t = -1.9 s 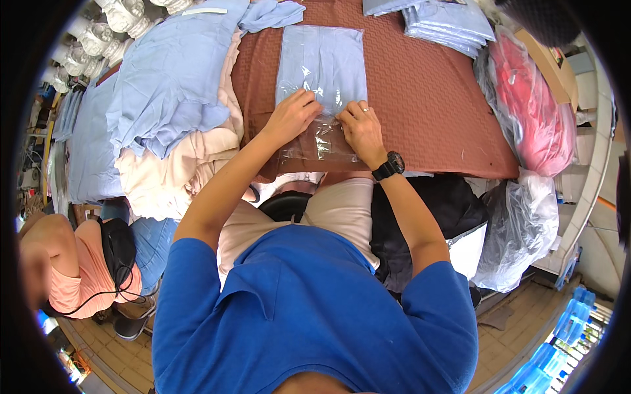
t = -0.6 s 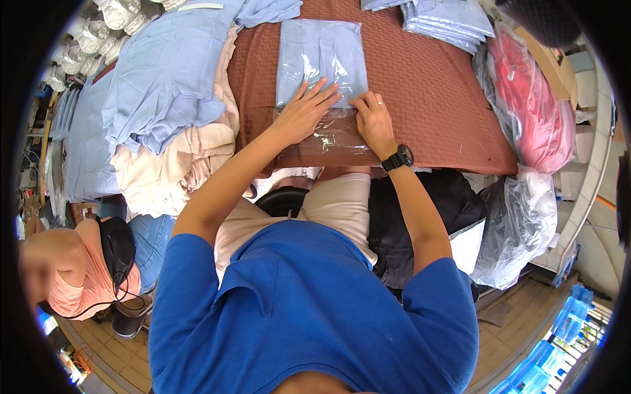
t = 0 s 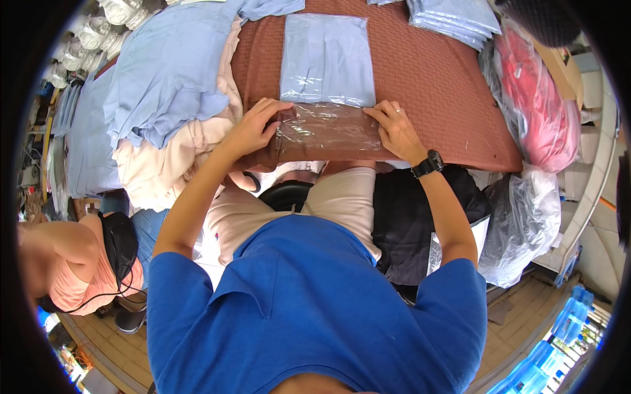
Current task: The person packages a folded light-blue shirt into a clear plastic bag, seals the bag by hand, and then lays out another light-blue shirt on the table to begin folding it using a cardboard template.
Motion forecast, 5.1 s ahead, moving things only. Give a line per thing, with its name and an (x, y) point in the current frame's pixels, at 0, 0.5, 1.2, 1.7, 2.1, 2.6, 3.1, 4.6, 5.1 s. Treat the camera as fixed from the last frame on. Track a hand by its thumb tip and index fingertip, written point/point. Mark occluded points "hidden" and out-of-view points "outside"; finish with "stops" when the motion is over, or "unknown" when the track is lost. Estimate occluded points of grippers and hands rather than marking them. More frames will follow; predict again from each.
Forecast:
folded light-blue shirt in clear plastic bag: (327, 60) (327, 61) (328, 60) (333, 72) stops
left hand: (277, 124)/(291, 108) (281, 108)/(284, 105) (282, 111)/(284, 106) (286, 122)/(285, 119) (286, 109)/(281, 109) (288, 97)/(282, 100) (291, 93)/(282, 100) (337, 80)/(335, 54) (336, 80)/(334, 55)
right hand: (384, 125)/(370, 110) (377, 139)/(371, 108) (375, 116)/(373, 111) (383, 127)/(380, 124) (382, 115)/(383, 115) (379, 98)/(381, 109) (376, 99)/(383, 107) (343, 73)/(344, 54) unknown

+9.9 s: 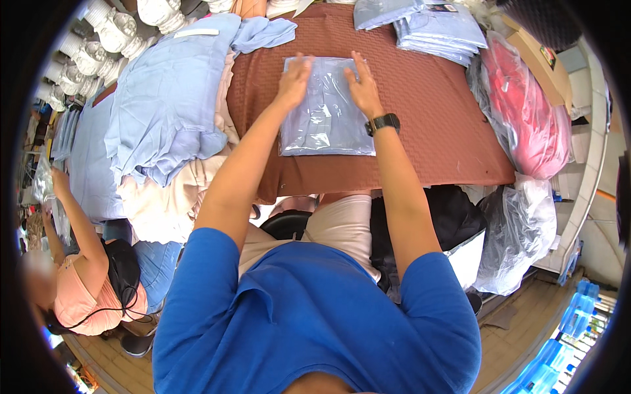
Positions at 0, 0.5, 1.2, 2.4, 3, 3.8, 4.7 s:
left hand: (315, 68)/(315, 57) (327, 96)/(328, 76) (308, 61)/(304, 63) (327, 130)/(327, 107) (308, 129)/(300, 105) (329, 122)/(325, 98) (329, 112)/(331, 91)
right hand: (348, 69)/(352, 52) (333, 100)/(338, 81) (355, 67)/(362, 71) (334, 123)/(336, 103) (359, 127)/(365, 107) (345, 117)/(352, 97) (332, 114)/(336, 94)

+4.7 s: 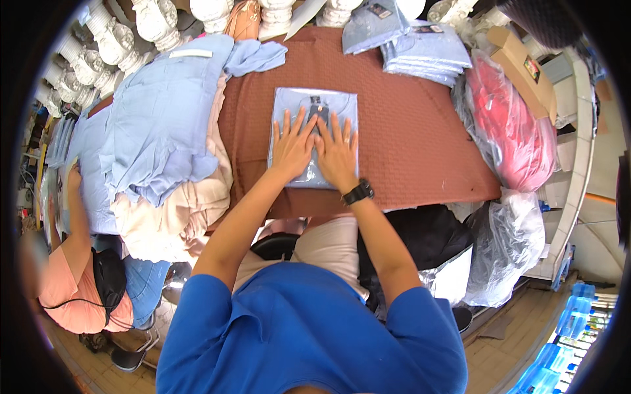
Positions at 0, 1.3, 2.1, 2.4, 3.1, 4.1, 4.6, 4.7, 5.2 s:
folded light-blue shirt in clear plastic bag: (314, 135) (315, 138) (312, 143) (312, 142) (325, 143) (385, 167) (440, 106) (468, 73) (444, 39)
left hand: (315, 136)/(317, 115) (311, 120)/(308, 100) (310, 153)/(313, 132) (309, 154)/(311, 133) (297, 154)/(297, 152) (343, 185)/(344, 179) (279, 192)/(274, 182) (279, 194)/(274, 184) (282, 198)/(276, 189)
right hand: (318, 139)/(322, 118) (326, 119)/(336, 103) (316, 154)/(321, 132) (315, 155)/(321, 133) (369, 166)/(379, 165) (375, 178)/(371, 166) (447, 120)/(449, 109) (473, 83)/(474, 75) (440, 41)/(444, 42)

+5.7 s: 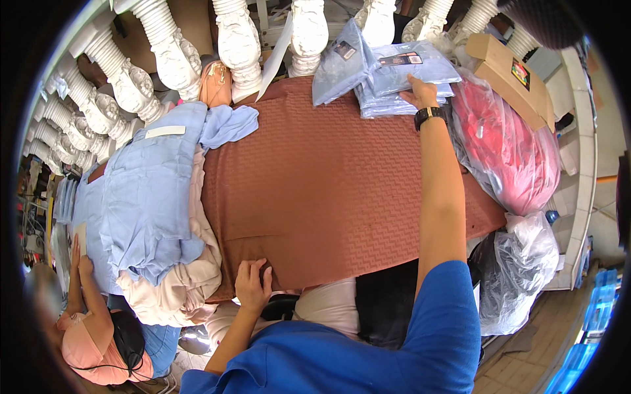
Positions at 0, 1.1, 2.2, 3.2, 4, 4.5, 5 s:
folded light-blue shirt in clear plastic bag: (412, 67) (406, 82) stops
loose light-blue shirt: (154, 194) (154, 194) (185, 123) (316, 61) (302, 111) (297, 135) (93, 179)
left hand: (270, 268)/(264, 261) (121, 232)/(109, 231) (130, 218)/(118, 206) (182, 129)/(182, 114) unknown
right hand: (407, 77)/(411, 83) (278, 233)/(278, 226) (290, 34)/(272, 40) unknown

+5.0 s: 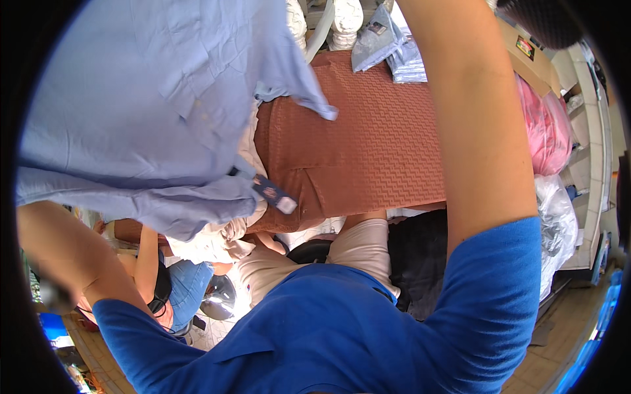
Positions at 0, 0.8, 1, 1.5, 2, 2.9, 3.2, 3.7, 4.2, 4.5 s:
loose light-blue shirt: (158, 108) (384, 144) (370, 153) (381, 151) (368, 151) (367, 151) (363, 149) (352, 157) (357, 154) (358, 156)
left hand: (112, 35)/(119, 26) (470, 190)/(470, 185) (450, 210)/(458, 184) (303, 117)/(289, 120) (279, 135)/(270, 133) (272, 144)/(259, 138) (285, 103)/(261, 107) (274, 102)/(265, 95) (280, 206)/(271, 208) (284, 221)/(276, 218)
right hand: outside (466, 78)/(459, 63) (460, 89)/(462, 80) (474, 176)/(484, 172) (479, 181)/(481, 181) (463, 133)/(471, 127) (444, 100)/(453, 95) (442, 97)/(451, 88) (445, 153)/(463, 140) (449, 169)/(464, 158)

